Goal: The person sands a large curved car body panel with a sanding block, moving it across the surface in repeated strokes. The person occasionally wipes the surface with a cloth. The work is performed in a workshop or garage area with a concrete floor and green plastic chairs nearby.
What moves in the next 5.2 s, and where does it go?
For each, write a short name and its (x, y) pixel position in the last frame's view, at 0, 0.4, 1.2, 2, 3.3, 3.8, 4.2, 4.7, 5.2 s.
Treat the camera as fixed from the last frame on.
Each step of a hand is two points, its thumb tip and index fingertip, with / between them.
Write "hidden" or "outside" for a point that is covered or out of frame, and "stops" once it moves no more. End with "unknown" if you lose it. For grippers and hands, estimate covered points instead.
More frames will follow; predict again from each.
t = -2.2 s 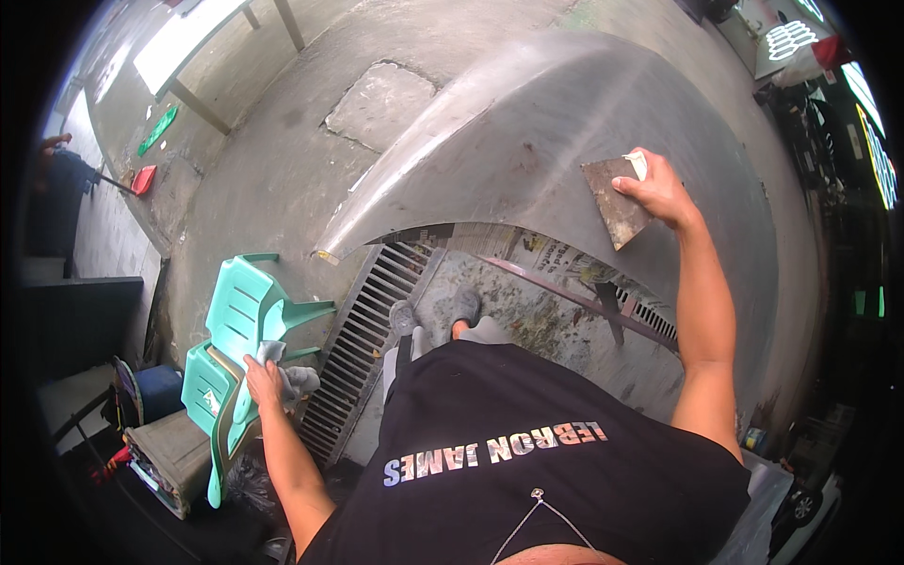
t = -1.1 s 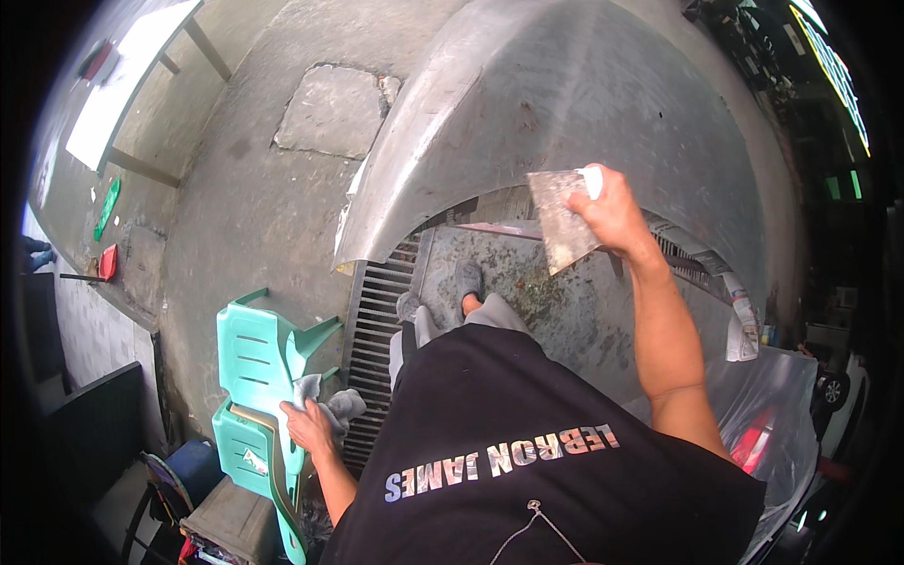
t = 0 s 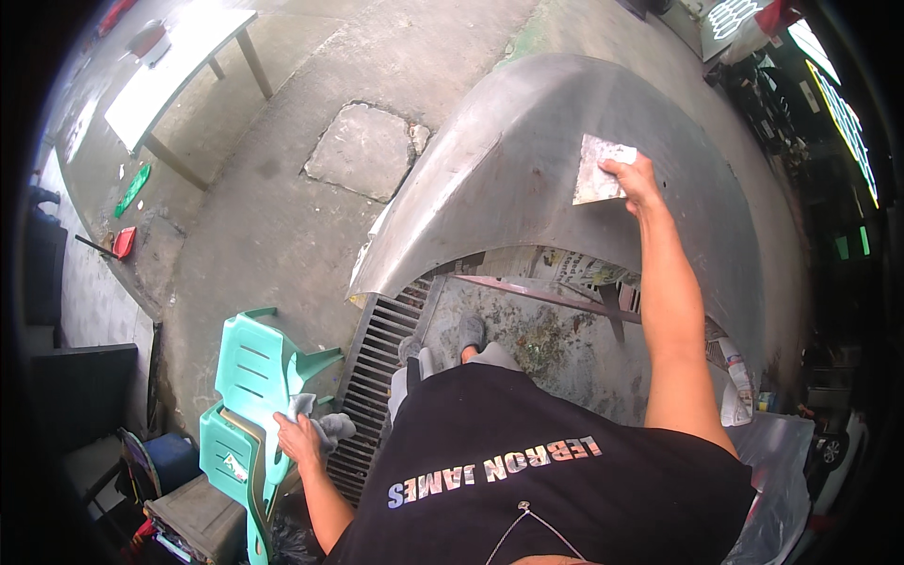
wide metal scraper with white grip: (600, 168) (511, 206) (571, 201) (567, 198) (509, 134) (511, 107) (486, 99) (426, 143) (387, 193)
right hand: (599, 164)/(603, 154) (525, 191)/(531, 180) (579, 200)/(578, 187) (573, 195)/(573, 184) (497, 125)/(494, 113) (498, 92)/(500, 83) (472, 90)/(475, 78) (403, 147)/(406, 127) (372, 186)/(376, 162)

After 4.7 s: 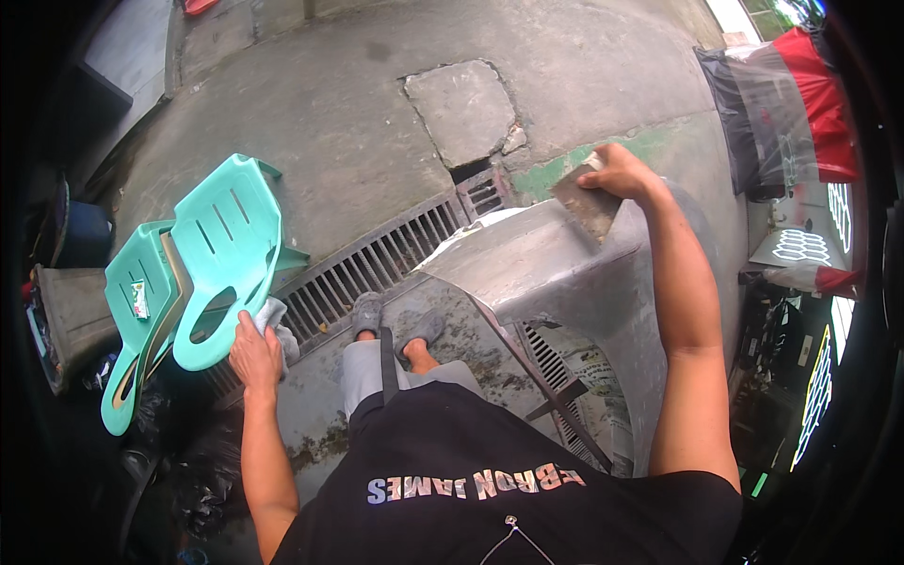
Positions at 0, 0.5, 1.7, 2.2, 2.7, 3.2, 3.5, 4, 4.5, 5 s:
wide metal scraper with white grip: (588, 198) (538, 214) (611, 254) (532, 272) (661, 310) (599, 282) (537, 298) (552, 308) stops
left hand: (265, 329)/(246, 319) (263, 328)/(244, 320) (265, 328)/(247, 322) (264, 327)/(247, 322) (265, 325)/(248, 322) (261, 323)/(243, 320) (260, 319)/(241, 313) (258, 312)/(238, 302) (262, 314)/(243, 306) (261, 316)/(242, 308)
right hand: (572, 185)/(580, 167) (539, 200)/(549, 179) (599, 244)/(609, 222) (528, 252)/(541, 231) (665, 298)/(674, 300) (597, 277)/(621, 280) (546, 293)/(574, 294) (567, 301)/(592, 302) (572, 299)/(595, 293) (549, 299)/(570, 289)

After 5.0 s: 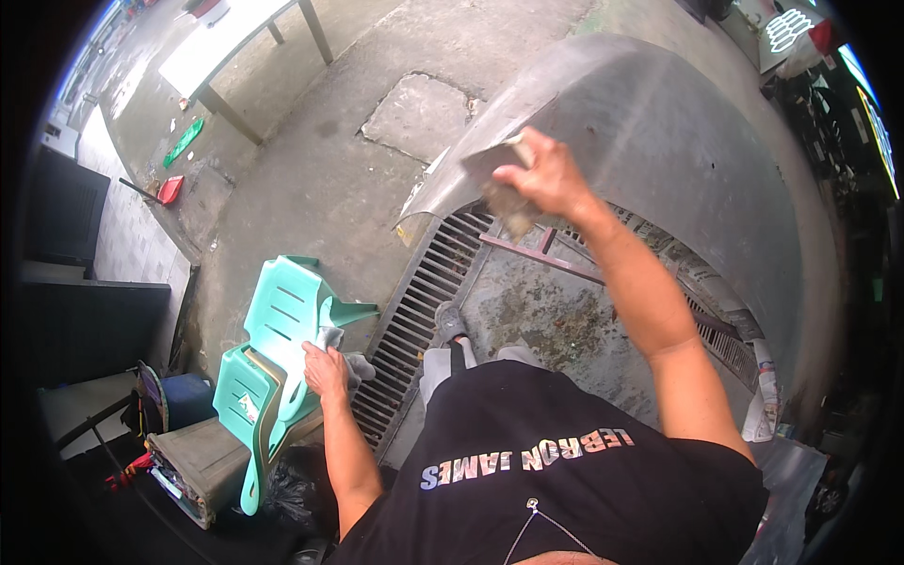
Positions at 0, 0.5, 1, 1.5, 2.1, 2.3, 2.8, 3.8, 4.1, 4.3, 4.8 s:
wide metal scraper with white grip: (500, 181) (511, 169) (554, 155) (529, 166) (511, 203) (515, 197) (516, 189) (527, 185) (532, 181) (532, 158) (538, 185)
right hand: (491, 180)/(506, 162) (496, 173)/(516, 161) (550, 153)/(562, 142) (529, 167)/(527, 158) (515, 189)/(508, 175) (521, 186)/(511, 177) (522, 179)/(513, 166) (538, 176)/(526, 163) (537, 180)/(535, 167) (530, 166)/(522, 154) (535, 178)/(538, 166)

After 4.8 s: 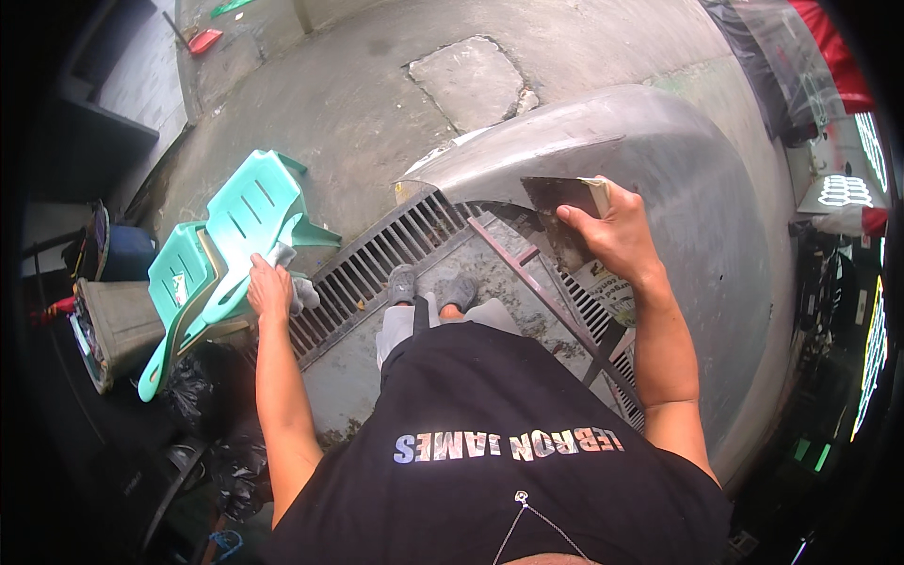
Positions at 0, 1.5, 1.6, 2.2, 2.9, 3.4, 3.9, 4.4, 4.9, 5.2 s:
wide metal scraper with white grip: (565, 215) (517, 193) (528, 190) (556, 172) (552, 166) (529, 195) (594, 240) (559, 270) (652, 333) (627, 340)
right hand: (566, 207)/(574, 196) (538, 179)/(545, 167) (537, 178)/(544, 165) (557, 163)/(561, 154) (548, 158)/(554, 144) (541, 185)/(551, 175) (599, 231)/(612, 224) (561, 267)/(575, 263) (648, 345)/(650, 325) (617, 336)/(619, 321)

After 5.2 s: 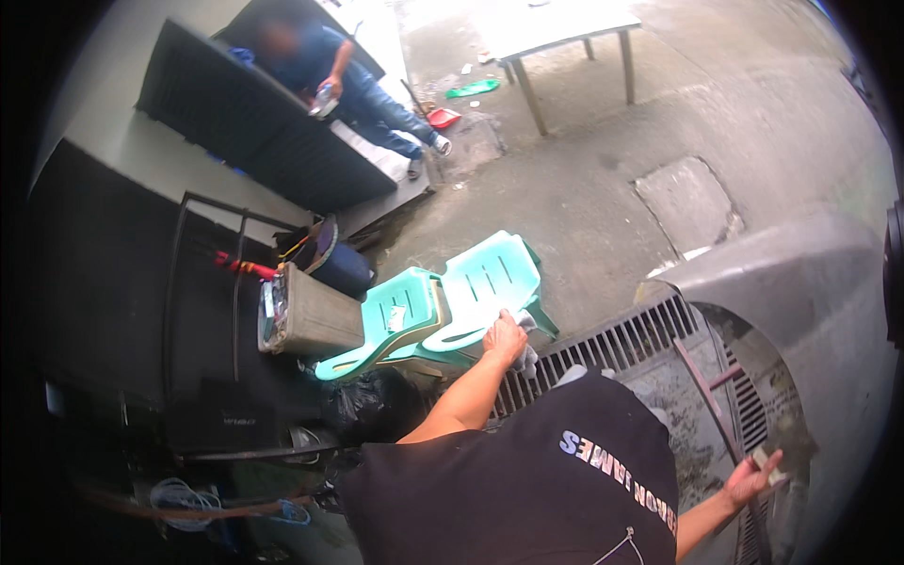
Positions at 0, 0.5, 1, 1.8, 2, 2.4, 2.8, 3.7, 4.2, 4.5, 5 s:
wide metal scraper with white grip: (784, 453) (779, 446) (787, 420) (788, 417) (790, 435) (790, 402) (793, 409) (786, 384) (777, 363) (753, 335) (736, 319)
right hand: (777, 449)/(782, 434) (776, 446)/(776, 447) (783, 420)/(791, 417) (785, 416)/(790, 415) (786, 430)/(790, 431) (785, 403)/(787, 404) (789, 410)/(791, 408) (781, 388)/(784, 390) (768, 368)/(782, 364) (748, 342)/(752, 339) (736, 332)/(740, 327)

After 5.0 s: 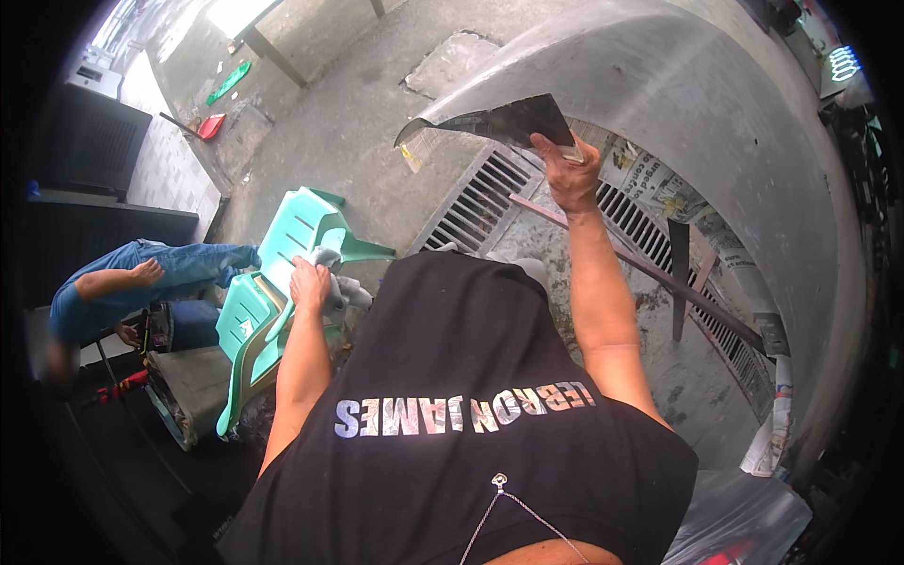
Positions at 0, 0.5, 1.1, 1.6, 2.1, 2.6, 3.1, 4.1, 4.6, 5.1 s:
wide metal scraper with white grip: (528, 124) (481, 118) (603, 218) (626, 267) (556, 231) (486, 208) (467, 237) (541, 240) (610, 258) (628, 389)
light gray cloth: (338, 281) (339, 279) (338, 280) (370, 278) (425, 307) (441, 284) (445, 274) (438, 283) (404, 296) (381, 305)
left hand: (317, 265)/(299, 266) (320, 265)/(301, 265) (320, 265)/(298, 259) (355, 272)/(340, 272) (424, 306)/(408, 310) (443, 290)/(430, 289) (446, 276)/(439, 278) (445, 286)/(431, 286) (407, 316)/(387, 301) (384, 322)/(370, 312)
right hand: (536, 137)/(538, 130) (479, 140)/(487, 139) (597, 230)/(600, 223) (620, 276)/(626, 270) (558, 237)/(563, 238) (490, 213)/(492, 209) (471, 241)/(473, 240) (539, 247)/(549, 246) (607, 273)/(611, 269) (626, 388)/(632, 388)

